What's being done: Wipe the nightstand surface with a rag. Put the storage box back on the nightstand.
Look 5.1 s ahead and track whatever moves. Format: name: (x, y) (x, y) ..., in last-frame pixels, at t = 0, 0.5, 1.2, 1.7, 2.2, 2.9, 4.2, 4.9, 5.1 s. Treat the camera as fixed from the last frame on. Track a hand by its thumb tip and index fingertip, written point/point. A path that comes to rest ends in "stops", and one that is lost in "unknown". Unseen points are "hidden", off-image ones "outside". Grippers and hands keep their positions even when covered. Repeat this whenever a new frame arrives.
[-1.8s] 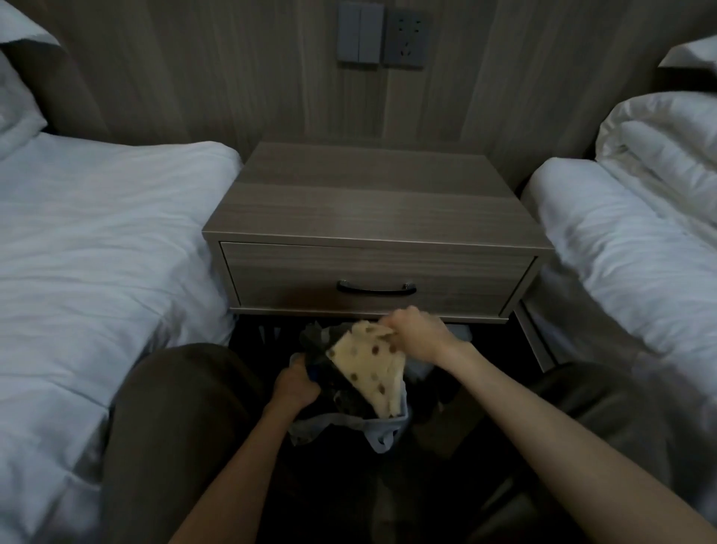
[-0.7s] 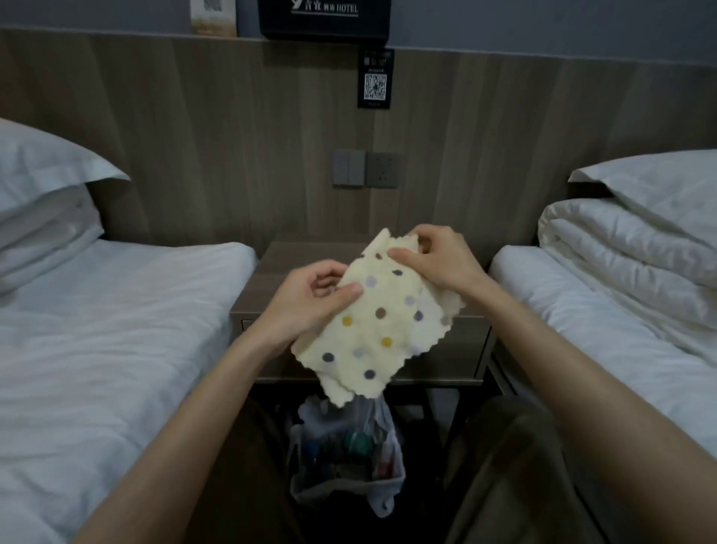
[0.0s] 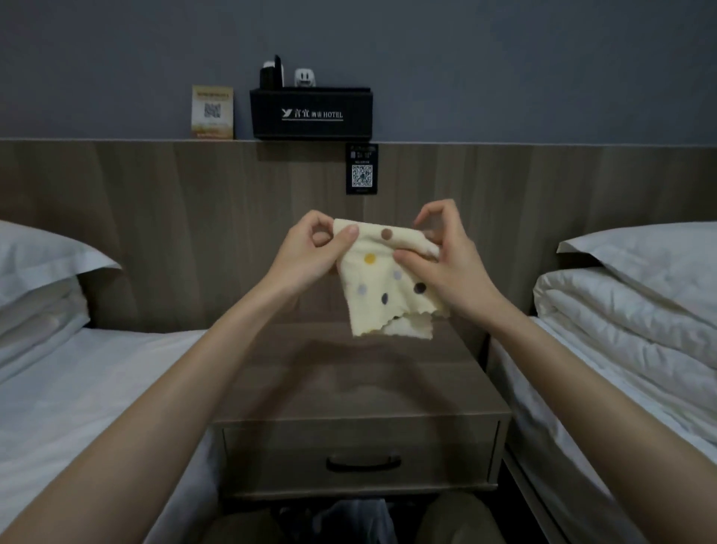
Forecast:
yellow polka-dot rag: (387, 278) (389, 195) (409, 111) (397, 127) (411, 135) stops
black hotel storage box: (311, 113) (311, 113) (311, 113) (311, 113) (316, 116) (311, 110) (336, 325) (337, 346) (339, 347)
left hand: (355, 226)/(340, 234) (375, 171)/(373, 169) (361, 184)/(364, 160) (339, 165)/(342, 139) (303, 148)/(295, 82) (285, 139)/(290, 74) (292, 378)/(307, 310) (294, 403)/(309, 339) (292, 403)/(310, 344)
right hand: (397, 249)/(417, 225) (393, 198)/(392, 172) (418, 125)/(414, 104) (388, 129)/(388, 108) (347, 149)/(343, 85) (352, 136)/(348, 80) (389, 351)/(383, 307) (382, 398)/(377, 332) (384, 396)/(377, 336)

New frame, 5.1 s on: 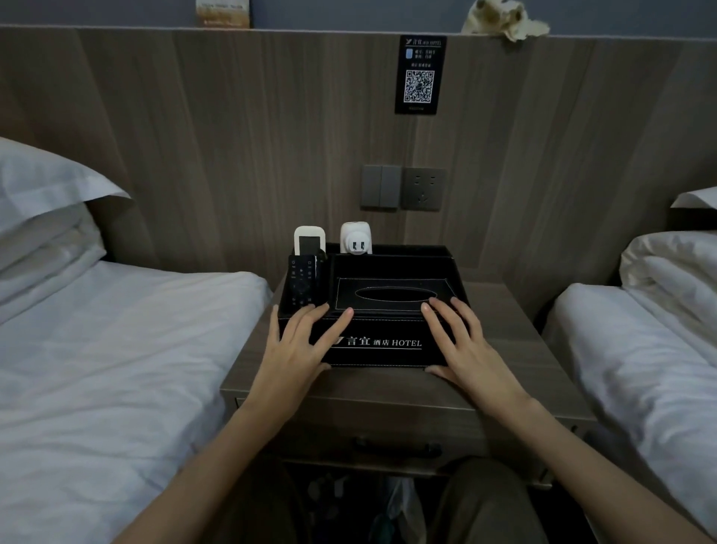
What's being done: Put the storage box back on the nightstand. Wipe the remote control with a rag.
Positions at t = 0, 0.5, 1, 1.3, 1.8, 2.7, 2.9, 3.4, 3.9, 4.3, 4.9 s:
yellow polka-dot rag: (502, 20) (502, 20) (502, 20) (502, 20) (502, 20) (502, 20) (502, 20) (494, 9) (433, 150) (455, 329) (429, 334)
black hotel storage box: (373, 308) (373, 274) (373, 264) (367, 265) (371, 266) stops
slim black remote control: (303, 278) (303, 278) (303, 278) (303, 278) (311, 235) (390, 106) (408, 82) (409, 76) (394, 117) (361, 317) (359, 366)
left hand: (315, 372)/(341, 309) (323, 327)/(352, 276) (337, 293)/(349, 255) (315, 245)/(305, 213) (326, 260)/(320, 248) (389, 129)/(383, 113) (407, 97)/(402, 79) (407, 80)/(402, 66) (383, 140)/(377, 128) (360, 263)/(358, 250) (364, 299)/(364, 282)
right hand: (426, 377)/(426, 305) (426, 311)/(421, 260) (423, 298)/(418, 252) (405, 256)/(399, 219) (381, 291)/(371, 254) (480, 133)/(476, 94) (491, 71)/(486, 28) (499, 25)/(500, 0) (474, 128)/(457, 120) (472, 290)/(464, 282) (424, 336)/(423, 326)

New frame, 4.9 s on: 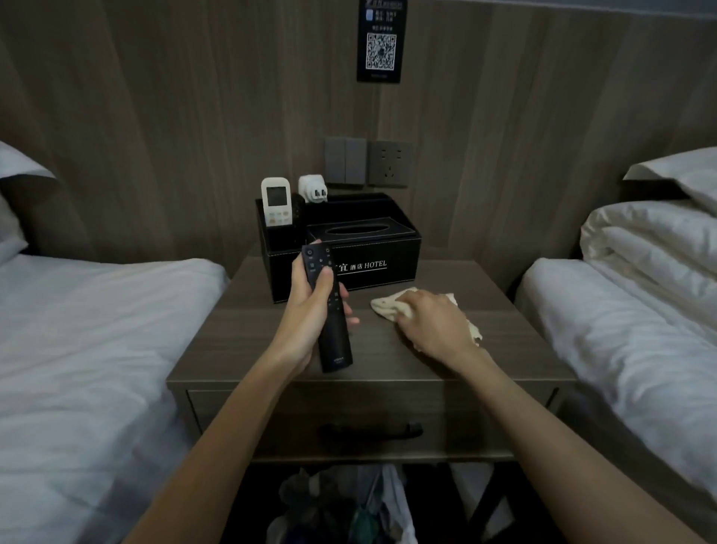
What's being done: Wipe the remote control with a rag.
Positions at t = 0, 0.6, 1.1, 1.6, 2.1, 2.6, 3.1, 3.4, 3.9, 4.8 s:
yellow polka-dot rag: (403, 307) (402, 272) (387, 287) (387, 298) (379, 320) (378, 282) (356, 296) (348, 312) (393, 310) (433, 330)
slim black remote control: (327, 306) (339, 304) (361, 312) (371, 310) (336, 296) (342, 299) (354, 318) (315, 293) (288, 283) (340, 286)
left hand: (332, 267)/(331, 247) (330, 267)/(344, 264) (357, 276)/(373, 269) (353, 279)/(356, 259) (313, 273)/(315, 258) (323, 278)/(323, 257) (334, 285)/(333, 264) (299, 271)/(303, 262) (260, 261)/(267, 255) (307, 266)/(304, 240)
right hand: (398, 310)/(397, 301) (409, 257)/(404, 244) (373, 269)/(366, 244) (373, 289)/(355, 257) (384, 323)/(353, 289) (386, 267)/(372, 229) (356, 300)/(335, 259) (355, 319)/(326, 288) (386, 314)/(371, 279) (355, 301)/(335, 291)

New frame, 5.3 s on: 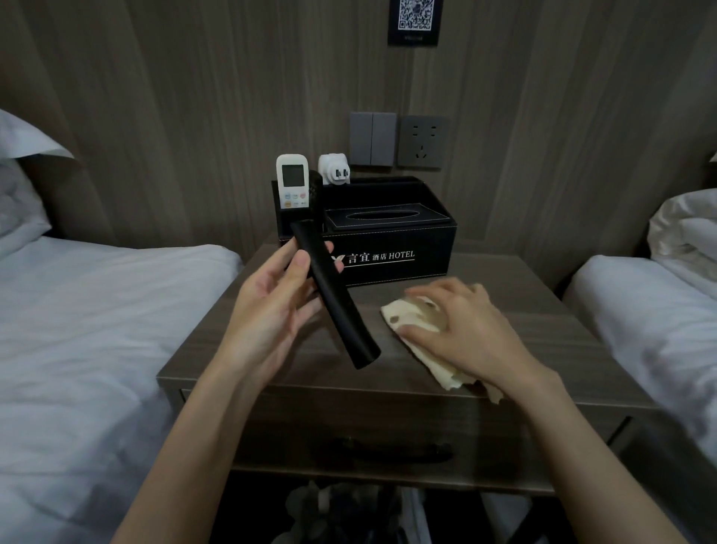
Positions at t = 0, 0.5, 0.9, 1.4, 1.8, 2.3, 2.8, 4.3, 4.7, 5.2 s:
yellow polka-dot rag: (420, 331) (442, 296) (413, 305) (418, 360) (424, 307) (399, 318) (437, 341) (442, 311) stops
slim black remote control: (335, 294) (360, 310) (392, 315) (321, 279) (381, 312) (359, 298) (297, 263) (538, 289) (529, 288) (540, 299)
left hand: (306, 255)/(318, 235) (334, 271)/(344, 247) (371, 276)/(376, 246) (287, 245)/(296, 226) (355, 268)/(355, 242) (328, 252)/(332, 240) (262, 237)/(257, 228) (383, 325)/(384, 315) (381, 324)/(382, 309) (325, 286)/(305, 231)
right hand: (398, 325)/(401, 289) (426, 263)/(415, 232) (395, 268)/(381, 219) (389, 331)/(360, 296) (412, 259)/(391, 215) (381, 299)/(349, 257) (402, 319)/(376, 303) (550, 296)/(558, 292) (551, 291)/(564, 283) (457, 258)/(459, 227)

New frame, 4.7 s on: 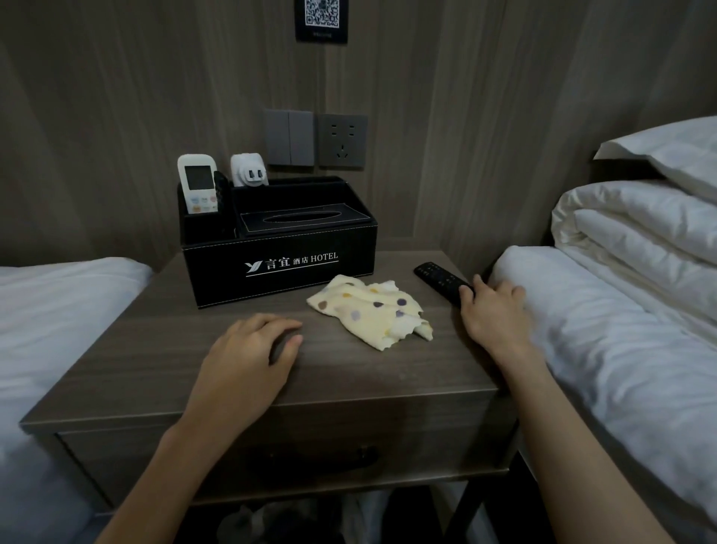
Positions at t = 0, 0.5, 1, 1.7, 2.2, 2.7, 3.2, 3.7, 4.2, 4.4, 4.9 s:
yellow polka-dot rag: (372, 311) (372, 311) (372, 311) (372, 311) (372, 311) (340, 300) (291, 404) (352, 254) (321, 257) (295, 268) (268, 313)
black remote control with white stickers: (224, 194) (224, 194) (220, 189) (252, 176) (305, 284) (279, 273) (221, 253) (275, 293) (292, 317) (281, 298) (227, 271)
left hand: (298, 332)/(301, 316) (234, 297)/(207, 239) (221, 314)/(206, 256) (202, 288)/(188, 246) (279, 304)/(307, 286) (261, 299)/(280, 265) (210, 284)/(219, 243) (257, 319)/(278, 279) (276, 321)/(300, 283) (265, 308)/(289, 274) (203, 276)/(249, 267)
right hand: (465, 284)/(478, 275) (368, 259)/(370, 228) (207, 190)/(233, 163) (239, 108)/(236, 93) (316, 221)/(311, 213) (330, 313)/(335, 285) (286, 406)/(257, 391) (338, 252)/(326, 208) (312, 269)/(302, 219) (293, 289)/(270, 239) (267, 336)/(226, 292)

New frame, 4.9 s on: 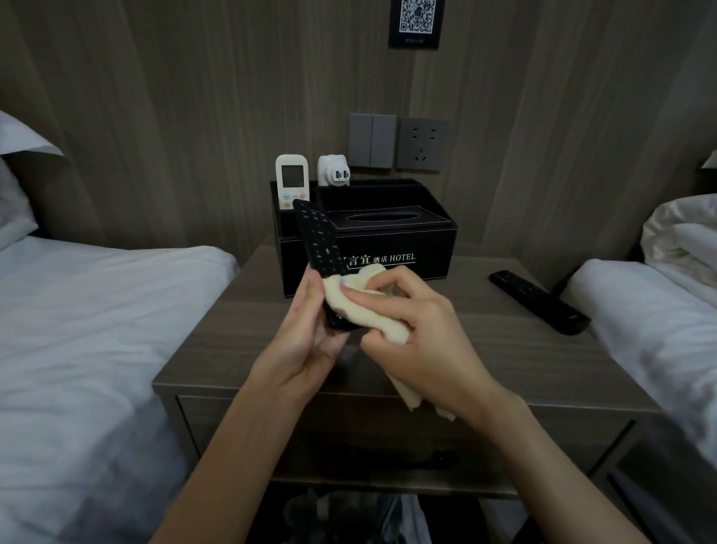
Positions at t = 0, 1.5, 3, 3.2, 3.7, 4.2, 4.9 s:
yellow polka-dot rag: (367, 306) (378, 335) (424, 255) (384, 284) (402, 327) (427, 250) (401, 334)
black remote control with white stickers: (325, 264) (350, 264) (388, 306) (358, 285) (327, 271) (396, 315) (306, 259)
left hand: (314, 266)/(342, 261) (340, 278)/(359, 250) (385, 306)/(398, 265) (354, 291)/(367, 249) (328, 283)/(326, 235) (397, 321)/(401, 273) (314, 270)/(300, 227)
right hand: (367, 327)/(336, 282) (384, 360)/(348, 338) (425, 269)/(410, 226) (390, 309)/(364, 268) (391, 328)/(366, 307) (425, 266)/(407, 223) (390, 332)/(366, 316)

